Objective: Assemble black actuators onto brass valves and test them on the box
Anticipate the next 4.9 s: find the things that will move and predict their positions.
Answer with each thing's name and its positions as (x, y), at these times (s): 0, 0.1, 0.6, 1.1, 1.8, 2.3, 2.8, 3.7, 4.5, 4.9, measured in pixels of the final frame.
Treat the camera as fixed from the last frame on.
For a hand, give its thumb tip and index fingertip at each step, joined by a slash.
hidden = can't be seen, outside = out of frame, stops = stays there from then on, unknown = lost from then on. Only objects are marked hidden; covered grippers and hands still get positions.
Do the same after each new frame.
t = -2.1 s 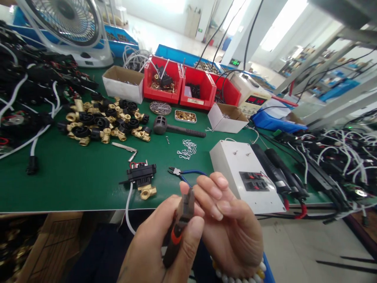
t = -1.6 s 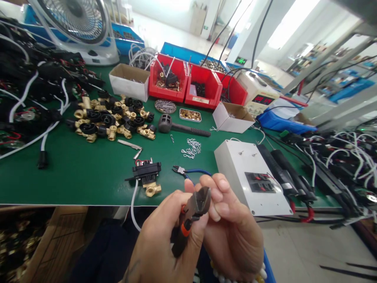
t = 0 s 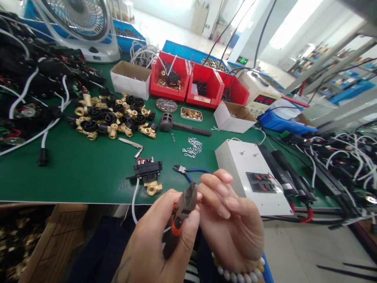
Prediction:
black and orange cutting pliers: (181, 217) (187, 219) (193, 219) (192, 222) (189, 220) (185, 214) (192, 214) (188, 216) (183, 210) (186, 214)
left hand: (195, 208)/(200, 212) (201, 212)/(207, 215) (203, 212)/(206, 220) (200, 215)/(211, 217) (197, 212)/(206, 213) (192, 207)/(200, 208) (193, 205)/(196, 207) (186, 204)/(194, 202) (183, 204)/(191, 204) (182, 209)/(194, 209)
right hand: (229, 202)/(232, 182) (226, 204)/(232, 183) (219, 208)/(229, 191) (219, 203)/(225, 187) (218, 200)/(223, 183) (215, 202)/(217, 183) (213, 198)/(214, 187) (208, 199)/(209, 186) (199, 202)/(203, 190) (201, 197)/(203, 194)

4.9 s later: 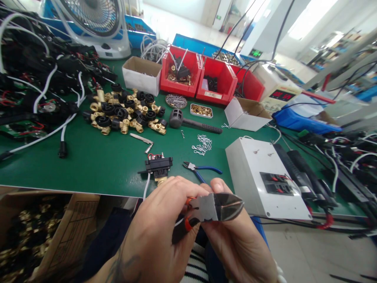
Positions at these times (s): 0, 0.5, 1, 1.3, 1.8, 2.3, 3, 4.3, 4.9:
black and orange cutting pliers: (200, 212) (200, 211) (190, 202) (190, 202) (202, 210) (207, 214) (208, 215) (195, 216) (196, 216)
left hand: (195, 206)/(209, 207) (198, 203)/(208, 204) (204, 202)/(211, 201) (205, 204)/(208, 206) (186, 204)/(195, 175) (189, 210)/(200, 176) (189, 210)/(201, 178) (213, 212)/(218, 223) (218, 212)/(224, 219)
right hand: (218, 196)/(219, 193) (215, 194)/(213, 188) (220, 190)/(218, 184) (220, 193)/(217, 185) (237, 187)/(238, 177) (246, 192)/(250, 180) (242, 192)/(250, 181) (234, 204)/(245, 189) (232, 207)/(243, 191)

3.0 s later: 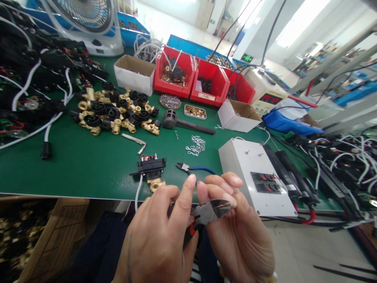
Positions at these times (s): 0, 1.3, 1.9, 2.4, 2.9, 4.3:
black and orange cutting pliers: (200, 215) (187, 217) (188, 218) (190, 218) (169, 204) (207, 185)
left hand: (182, 212)/(194, 179) (205, 212)/(210, 224) (210, 213)/(216, 219) (207, 212)/(211, 223) (186, 198)/(192, 195) (177, 188)/(176, 200)
right hand: (233, 193)/(240, 181) (225, 205)/(236, 189) (223, 207)/(234, 191) (220, 206)/(231, 194) (204, 201)/(224, 189) (231, 168)/(217, 160)

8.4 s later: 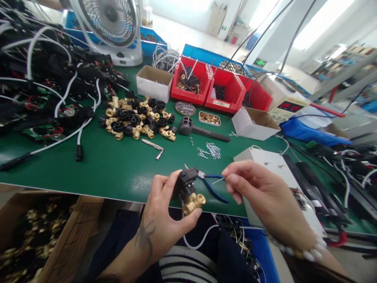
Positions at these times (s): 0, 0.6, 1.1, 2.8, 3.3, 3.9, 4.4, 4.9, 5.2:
blue-handled cutting pliers: (210, 182) hidden hidden (338, 189) (214, 192) (345, 186) (216, 196) (292, 184) (241, 187)
left hand: (193, 204)/(182, 170) (197, 206)/(191, 172) (197, 206)/(191, 172) (193, 207)/(189, 171) (194, 207)/(190, 171) (195, 208)/(191, 172) (195, 207)/(191, 172) stops
right hand: (223, 173)/(221, 177) (203, 185)/(198, 192) (202, 185)/(196, 192) (259, 177)/(259, 163) (229, 189)/(224, 183) (261, 172)/(261, 166) (230, 192)/(227, 190) (247, 180)/(246, 177) (237, 185)/(233, 183)

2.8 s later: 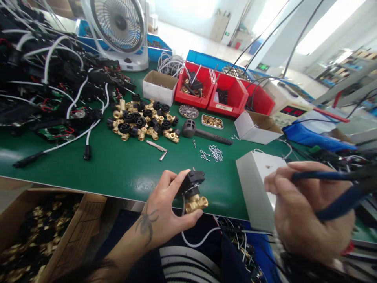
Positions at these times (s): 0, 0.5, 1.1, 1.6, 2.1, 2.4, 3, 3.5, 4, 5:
blue-handled cutting pliers: (339, 193) (217, 194) (347, 190) (219, 198) (295, 188) (243, 190) (212, 206) (219, 207) (284, 203) (227, 196)
left hand: (196, 208)/(193, 172) (197, 208)/(193, 173) (198, 209)/(194, 173) (198, 208)/(195, 173) (199, 208)/(196, 174) (200, 209)/(197, 175) (202, 209)/(195, 188) (201, 208)/(196, 194) (200, 207)/(193, 194) (199, 206)/(190, 194)
right hand: (261, 180)/(261, 166) (231, 191)/(227, 186) (263, 175)/(263, 169) (232, 194)/(229, 192) (250, 182)/(248, 180) (240, 188)/(236, 186) (209, 207)/(200, 185) (213, 204)/(204, 190) (252, 189)/(249, 186) (241, 192)/(234, 190)

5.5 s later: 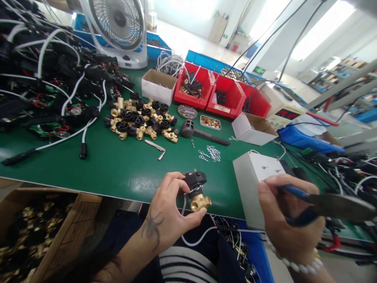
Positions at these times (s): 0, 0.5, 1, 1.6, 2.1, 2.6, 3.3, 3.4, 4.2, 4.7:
blue-handled cutting pliers: (318, 204) (217, 194) (272, 192) (217, 192) (278, 189) (230, 192) (251, 193) (214, 193) (212, 181) (259, 201)
right hand: (249, 185)/(246, 182) (235, 190)/(225, 189) (247, 183)/(243, 178) (235, 188)/(225, 187) (249, 181)/(242, 176) (242, 187)/(233, 185) (242, 186)/(233, 182) (231, 189)/(221, 188) (197, 190)/(196, 176) (240, 188)/(233, 186)

